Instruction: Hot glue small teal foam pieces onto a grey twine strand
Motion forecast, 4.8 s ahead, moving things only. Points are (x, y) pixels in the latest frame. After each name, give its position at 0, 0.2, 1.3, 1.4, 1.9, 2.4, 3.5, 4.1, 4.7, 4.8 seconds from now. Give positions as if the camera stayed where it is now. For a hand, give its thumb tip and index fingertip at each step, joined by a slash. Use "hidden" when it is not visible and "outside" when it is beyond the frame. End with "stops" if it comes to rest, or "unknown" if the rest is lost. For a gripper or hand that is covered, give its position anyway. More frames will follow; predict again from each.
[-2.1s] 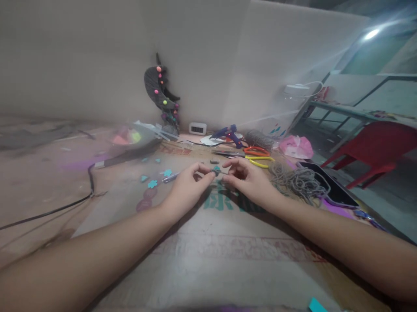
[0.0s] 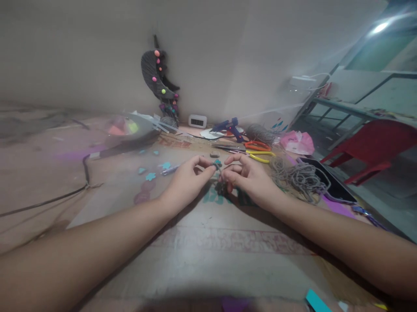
teal foam piece with grey twine strand: (217, 164) (219, 165) (220, 167) (221, 168) (223, 172) (222, 171) (225, 172) (221, 172) stops
left hand: (215, 168)/(212, 169) (216, 168)/(213, 170) (219, 171)/(215, 173) (219, 172)/(215, 174) (222, 175)/(218, 176) (222, 169)/(220, 177) (225, 172)/(224, 176) (220, 168)/(220, 175) stops
right hand: (222, 172)/(229, 165) (221, 176)/(230, 168) (228, 171)/(226, 172) (228, 171)/(227, 172) (228, 166)/(228, 172) (227, 167)/(225, 172) (226, 169)/(225, 174) (228, 167)/(221, 161) (221, 168)/(221, 168) (221, 168)/(223, 171)

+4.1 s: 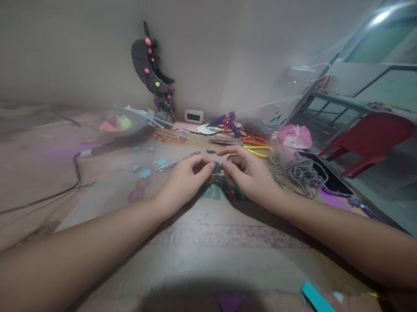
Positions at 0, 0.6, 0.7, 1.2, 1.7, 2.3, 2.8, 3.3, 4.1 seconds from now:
teal foam piece with grey twine strand: (218, 167) (218, 164) (218, 165) (220, 165) (219, 165) (222, 168) (218, 164) (209, 155) (208, 154)
left hand: (217, 164)/(217, 171) (215, 164)/(217, 168) (216, 164)/(217, 169) (221, 170)/(221, 166) (218, 168)/(215, 173) (221, 169)/(219, 175) (218, 166)/(214, 170) (213, 159)/(208, 160) (209, 157)/(207, 159)
right hand: (224, 162)/(218, 156) (217, 163)/(217, 163) (217, 163)/(219, 166) (221, 161)/(223, 166) (223, 158)/(219, 160) (223, 156)/(221, 165) (231, 149)/(231, 155) (228, 150)/(215, 159) (240, 152)/(236, 152)

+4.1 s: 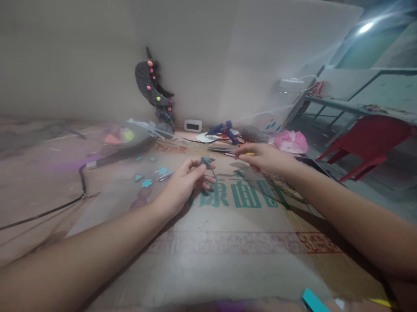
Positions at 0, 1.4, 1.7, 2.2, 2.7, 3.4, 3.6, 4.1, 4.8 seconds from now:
blue hot glue gun: (223, 128) (223, 128) (223, 128) (223, 128) (223, 128) (229, 120) (241, 113) (255, 167) (249, 174)
teal foam piece with grey twine strand: (207, 162) (214, 169) (213, 169) (215, 170) (214, 171) (213, 171) (213, 170) stops
left hand: (207, 165)/(205, 167) (215, 172)/(210, 174) (213, 171)/(209, 174) (215, 172)/(210, 175) (214, 172)/(208, 176) (213, 172)/(208, 176) (212, 170)/(207, 176) (209, 170)/(204, 175) (211, 169)/(205, 172)
right hand: (237, 159)/(234, 159) (216, 181)/(216, 164) (224, 168)/(224, 168) (222, 168)/(223, 176) (237, 140)/(238, 132) (227, 132)/(230, 134) (234, 129)/(232, 134) (243, 176)/(245, 176) (242, 182)/(246, 183)

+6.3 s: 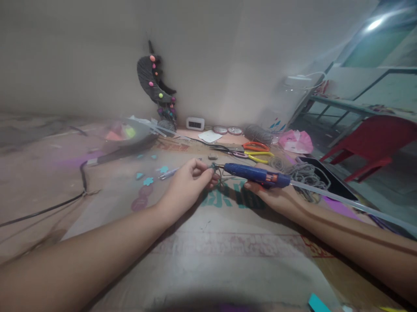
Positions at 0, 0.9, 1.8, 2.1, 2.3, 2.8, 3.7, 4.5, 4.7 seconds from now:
blue hot glue gun: (256, 175) (267, 174) (230, 125) stops
left hand: (214, 169)/(208, 172) (214, 168)/(208, 171) (217, 172)/(212, 174) (217, 170)/(212, 173) (216, 170)/(212, 173) (218, 171)/(214, 174) (217, 172)/(214, 176) stops
right hand: (245, 181)/(253, 184) (251, 180)/(253, 181) (227, 131)/(228, 137) (226, 136)/(230, 135) (234, 137)/(236, 130) (222, 170)/(219, 171) (222, 176)/(227, 165) (220, 175)/(226, 182) (219, 175)/(225, 179)

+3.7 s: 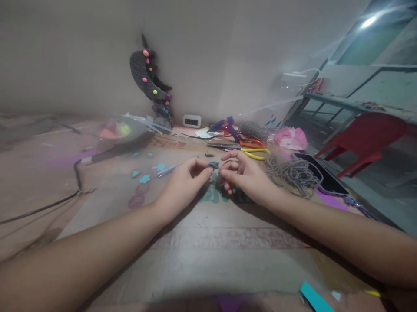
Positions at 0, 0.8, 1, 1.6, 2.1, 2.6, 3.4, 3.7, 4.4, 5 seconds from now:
left hand: (213, 169)/(210, 173) (214, 170)/(211, 173) (216, 171)/(212, 175) (215, 169)/(213, 172) (215, 171)/(213, 173) (214, 171)/(212, 174) (211, 165)/(211, 172) (210, 168)/(206, 164) (208, 167)/(208, 164) (214, 167)/(214, 173)
right hand: (218, 173)/(223, 162) (216, 172)/(223, 179) (215, 172)/(222, 176) (219, 172)/(221, 173) (219, 174)/(220, 175) (219, 176)/(220, 177) (221, 168)/(224, 171) (219, 168)/(224, 171) (218, 169)/(223, 171) (216, 174)/(219, 174)

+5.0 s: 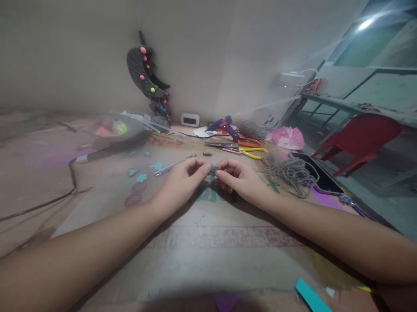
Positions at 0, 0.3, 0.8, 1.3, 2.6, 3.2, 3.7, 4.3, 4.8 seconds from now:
teal foam piece with grey twine strand: (214, 170) (213, 168) (200, 156) (204, 158) (215, 168) stops
left hand: (212, 166)/(212, 172) (206, 159)/(210, 170) (203, 159)/(202, 162) (206, 160)/(203, 165) (215, 170)/(213, 173) (213, 168)/(209, 172) stops
right hand: (213, 173)/(216, 173) (214, 171)/(216, 173) (216, 178)/(217, 180) (268, 122)/(276, 141) (218, 167)/(218, 171) (222, 169)/(219, 175) (235, 151)/(235, 151) (232, 134)/(233, 124) (226, 131)/(228, 129)

